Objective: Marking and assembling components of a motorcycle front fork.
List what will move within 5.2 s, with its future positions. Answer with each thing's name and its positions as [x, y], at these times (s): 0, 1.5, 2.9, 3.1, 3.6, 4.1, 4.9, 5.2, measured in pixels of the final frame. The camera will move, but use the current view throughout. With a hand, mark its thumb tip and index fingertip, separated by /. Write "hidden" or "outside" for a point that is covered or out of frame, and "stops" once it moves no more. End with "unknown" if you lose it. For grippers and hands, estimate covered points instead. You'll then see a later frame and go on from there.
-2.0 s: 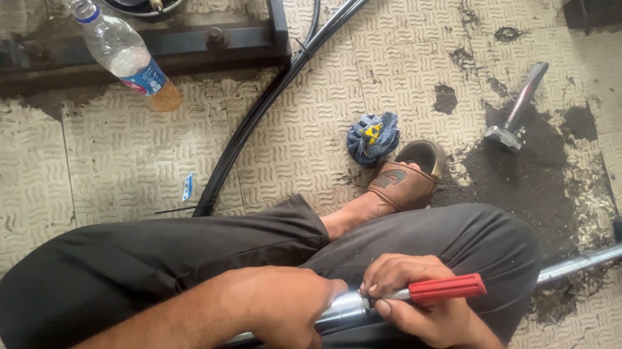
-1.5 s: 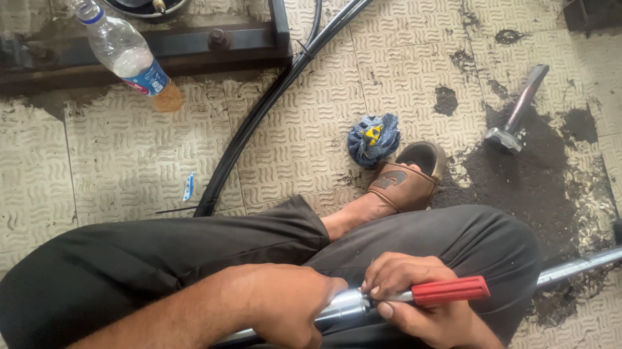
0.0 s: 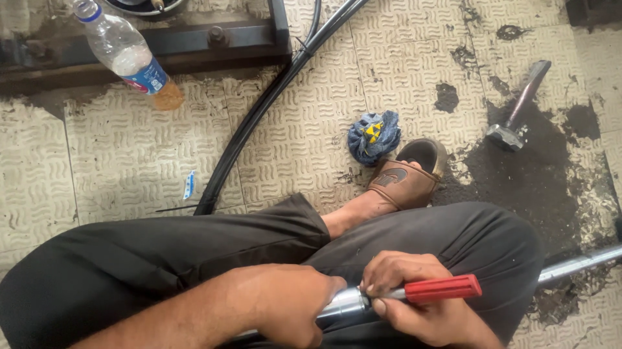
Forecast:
red-capped marker pen: [430, 290] [425, 278] [445, 317] [447, 314] [448, 315] [449, 316] [443, 310] [446, 315]
shiny metal fork tube: [340, 304] [350, 308] [358, 324] stops
left hand: [315, 342]/[332, 303] [325, 311]/[323, 299] [330, 327]/[336, 313] [331, 326]/[336, 313] [332, 325]/[334, 312] [333, 324]/[337, 311] stops
right hand: [376, 307]/[383, 298] [378, 289]/[374, 279] [398, 329]/[402, 321] [398, 328]/[404, 320] [398, 328]/[401, 316] [398, 326]/[402, 316] [397, 324]/[401, 315] [397, 323]/[406, 318]

